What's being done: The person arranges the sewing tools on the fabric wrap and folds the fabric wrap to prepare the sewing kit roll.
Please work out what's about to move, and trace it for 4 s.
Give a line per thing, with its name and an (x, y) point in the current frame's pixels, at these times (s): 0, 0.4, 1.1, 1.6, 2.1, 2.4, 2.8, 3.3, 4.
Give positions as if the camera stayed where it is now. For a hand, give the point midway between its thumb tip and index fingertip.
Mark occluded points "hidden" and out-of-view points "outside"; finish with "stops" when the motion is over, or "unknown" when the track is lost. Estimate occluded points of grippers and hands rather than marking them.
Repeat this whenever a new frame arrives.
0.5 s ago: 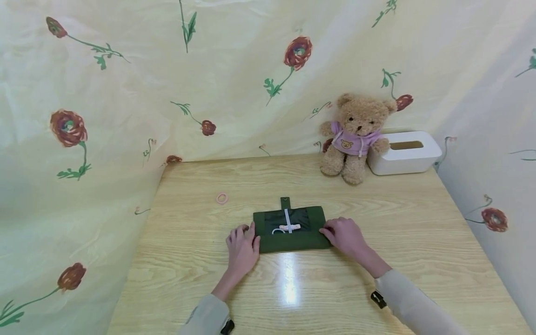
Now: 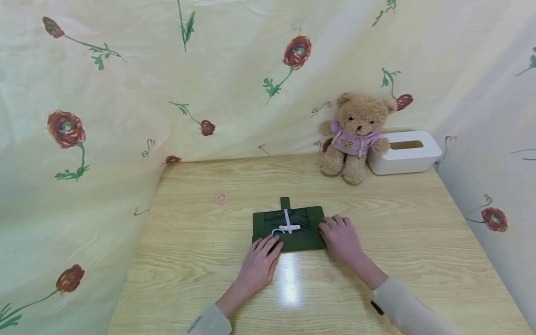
left hand: (290, 251) (284, 249) (273, 229) (274, 215) (290, 230) stops
right hand: (328, 232) (322, 244) (324, 226) (323, 209) (323, 213) (312, 205) (297, 201) (297, 213) unknown

